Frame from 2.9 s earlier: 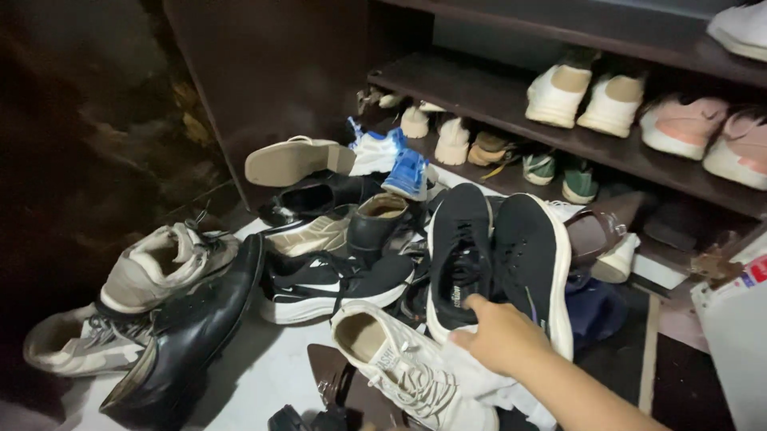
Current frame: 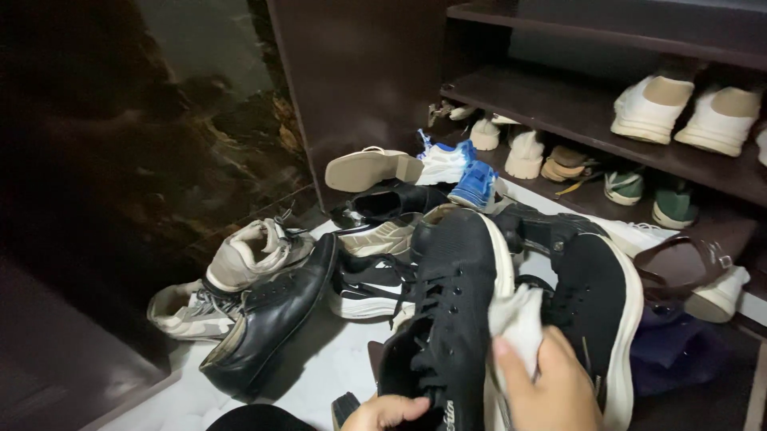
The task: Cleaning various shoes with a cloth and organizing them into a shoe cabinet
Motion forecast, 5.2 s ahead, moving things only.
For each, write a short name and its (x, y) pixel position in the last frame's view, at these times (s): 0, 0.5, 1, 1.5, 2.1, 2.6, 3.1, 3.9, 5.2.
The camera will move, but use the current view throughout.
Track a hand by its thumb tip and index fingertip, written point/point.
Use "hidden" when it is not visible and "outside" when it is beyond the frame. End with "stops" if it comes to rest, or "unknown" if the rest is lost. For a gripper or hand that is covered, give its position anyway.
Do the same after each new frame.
black knit sneaker with white sole: hidden hidden (473, 310) (487, 300) (477, 305) (491, 304) (493, 315) (508, 328) (476, 381)
white cleaning cloth: (518, 329) (491, 349) (550, 284) (575, 257) (563, 281) (570, 276) (576, 287) (586, 240) (463, 294)
right hand: (501, 339)/(512, 327) (509, 317)/(495, 323) (548, 273)/(559, 278) (570, 265)/(588, 256) (561, 276)/(553, 270) (574, 273)/(578, 269) (595, 256)/(579, 246) (589, 264)/(569, 250) (464, 295)/(470, 297)

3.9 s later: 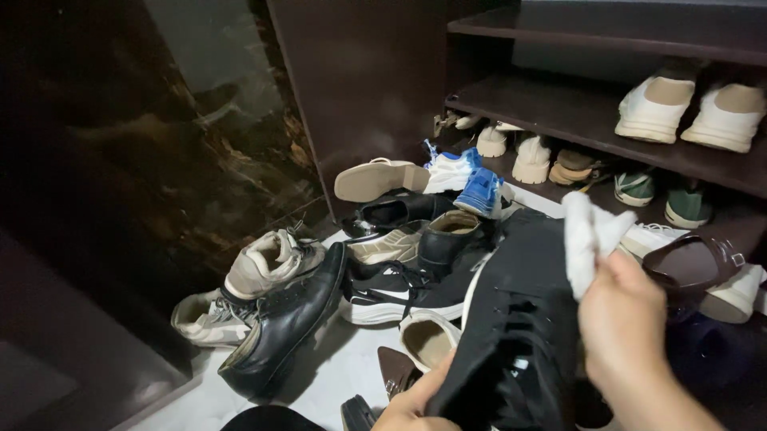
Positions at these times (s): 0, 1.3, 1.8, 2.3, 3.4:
black knit sneaker with white sole: (515, 329) (480, 379) (475, 394) (515, 399) (547, 399)
white cleaning cloth: (590, 239) (467, 295) (442, 320) (448, 342) (569, 296)
left hand: (448, 420)/(460, 354) (412, 413)/(435, 322) (409, 401)/(412, 264) (446, 423)/(453, 272) outside/(452, 280)
right hand: (592, 263)/(573, 250) (468, 296)/(475, 298) (456, 322)/(454, 323) (467, 350)/(473, 352) (574, 300)/(573, 308)

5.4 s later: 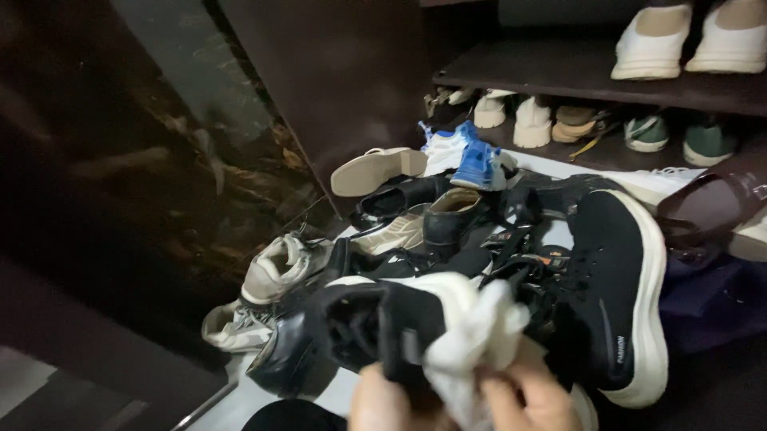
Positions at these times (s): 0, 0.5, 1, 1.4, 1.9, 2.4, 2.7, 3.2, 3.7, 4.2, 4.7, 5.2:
black knit sneaker with white sole: hidden hidden (492, 347) (415, 347) (448, 328) (454, 347) stops
black knit sneaker with white sole: (614, 293) (614, 293) (614, 293) (614, 293) (614, 293) (598, 314) (590, 335) (526, 387) (493, 328) (557, 343) (573, 380) (551, 343)
white cleaning cloth: hidden (506, 285) (525, 254) (500, 320) (592, 379) (583, 399) (614, 363) outside (586, 219) (709, 265) (691, 187) (618, 248)

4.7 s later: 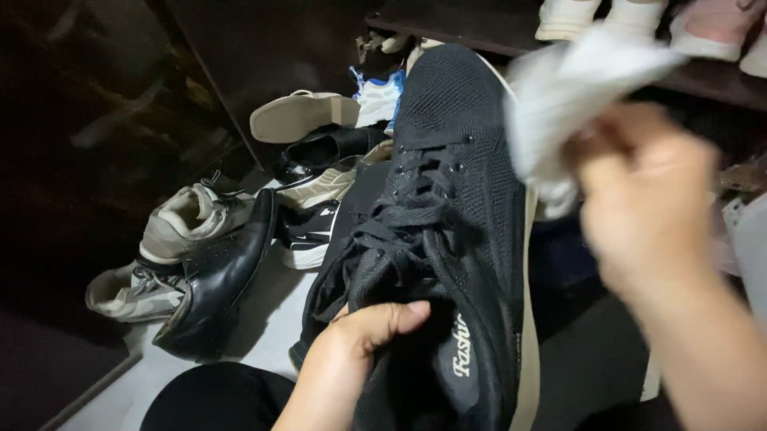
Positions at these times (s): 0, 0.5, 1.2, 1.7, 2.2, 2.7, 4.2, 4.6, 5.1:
black knit sneaker with white sole: (449, 239) (437, 225) (503, 233) (610, 248) (581, 270) (470, 297) (435, 298) (447, 288) (471, 252)
white cleaning cloth: (575, 102) (511, 156) (581, 167) (646, 167) (660, 144) (504, 254) (487, 299) (579, 247) (598, 260)
left hand: (412, 308)/(420, 308) (397, 267)/(410, 283) (464, 326)/(420, 288) (461, 395)/(466, 350) (409, 380)/(444, 275) (374, 341)/(425, 264) (353, 287)/(378, 225) (319, 296)/(348, 212) (329, 284)/(338, 193)
right hand: (581, 129)/(569, 113) (565, 173)/(529, 127) (559, 215)/(531, 200) (646, 194)/(606, 178) outside/(700, 86) (504, 197)/(485, 203) (484, 260)/(468, 230) (574, 243)/(561, 218) (593, 245)/(577, 220)

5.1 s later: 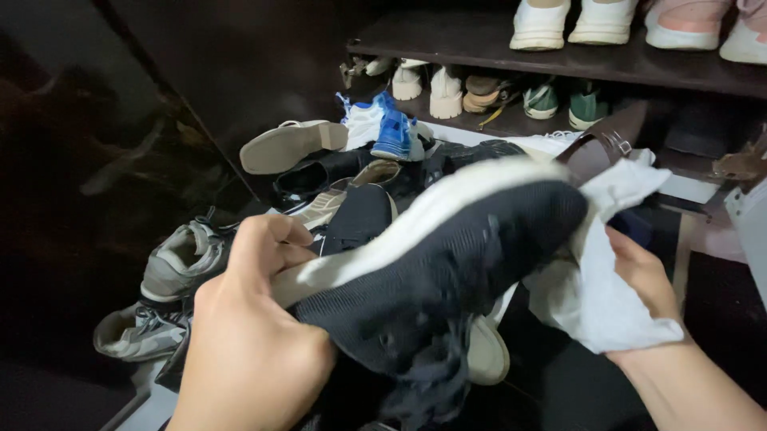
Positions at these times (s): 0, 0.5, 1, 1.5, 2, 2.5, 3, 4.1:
black knit sneaker with white sole: (431, 281) (450, 256) (353, 231) (371, 206) (355, 235) (420, 263) (445, 260) (368, 216)
white cleaning cloth: (599, 263) (585, 242) (474, 297) (409, 287) (438, 255) (515, 215) (545, 250) (541, 360)
left hand: (301, 324)/(304, 231) (344, 307)/(331, 245) (309, 237)/(323, 227) (381, 219)/(431, 218) (389, 245)/(412, 260) (432, 321)/(395, 260) (431, 296)/(422, 245) (290, 206)/(278, 219)
right hand: (591, 249)/(573, 224) (524, 257)/(561, 197) (449, 327)/(453, 296) (407, 290)/(425, 213) (458, 205)/(448, 156) (535, 212)/(509, 207) (550, 281)/(544, 231) (592, 249)/(499, 265)

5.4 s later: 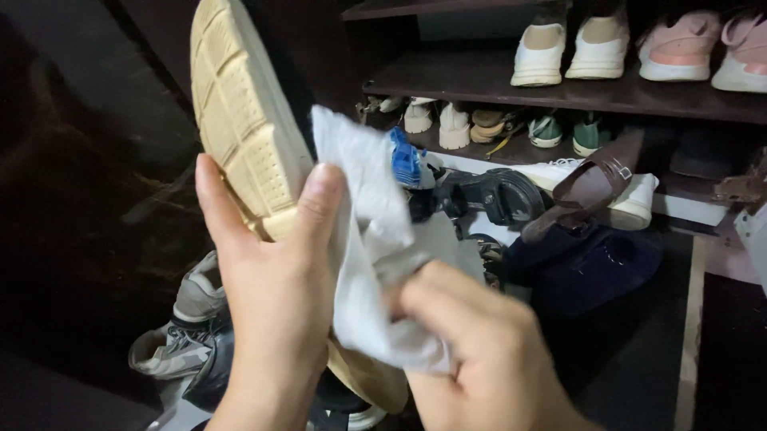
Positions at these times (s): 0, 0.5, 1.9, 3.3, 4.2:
black knit sneaker with white sole: (282, 192) (285, 190) (436, 287) (452, 273) (456, 278)
white cleaning cloth: (378, 245) (406, 267) (466, 202) (511, 167) (462, 156)
left hand: (321, 175)/(208, 159) (314, 145)/(219, 128) (385, 224)/(430, 236) (477, 338)/(398, 238) (478, 318)/(422, 218)
right hand: (403, 335)/(389, 314) (417, 322)/(406, 282) (498, 224)/(479, 235) (516, 192)/(486, 182) (493, 199)/(489, 153)

